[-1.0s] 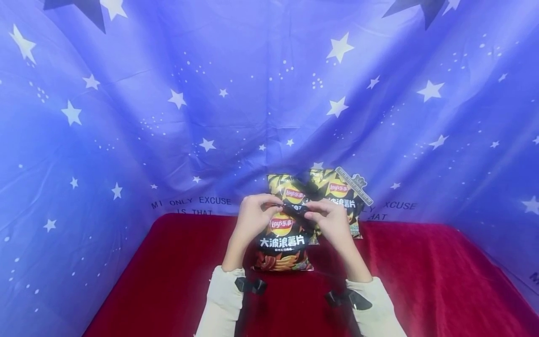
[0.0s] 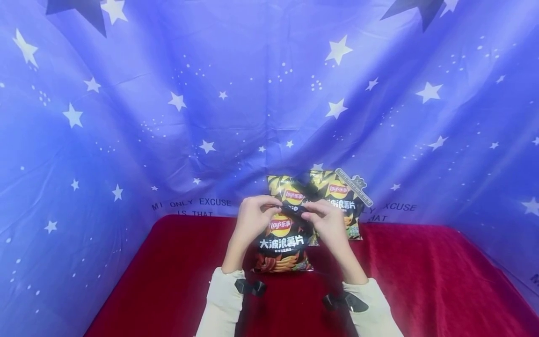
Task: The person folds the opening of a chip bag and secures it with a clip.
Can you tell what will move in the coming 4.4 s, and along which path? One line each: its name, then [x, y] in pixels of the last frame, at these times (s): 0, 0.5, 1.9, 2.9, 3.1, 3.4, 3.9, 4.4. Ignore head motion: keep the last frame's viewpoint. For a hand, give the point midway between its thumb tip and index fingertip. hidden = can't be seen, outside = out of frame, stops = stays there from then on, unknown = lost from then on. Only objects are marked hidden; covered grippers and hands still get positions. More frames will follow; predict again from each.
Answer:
red and black Lay's chip bag: [282, 242] [282, 241] [282, 235] [271, 222] [262, 213] [250, 207] [239, 207] [236, 212]
left hand: [288, 206] [288, 205] [265, 222] [251, 206] [242, 197] [230, 191] [221, 191] [219, 196]
right hand: [310, 210] [310, 210] [317, 230] [310, 222] [302, 214] [289, 205] [276, 202] [270, 207]

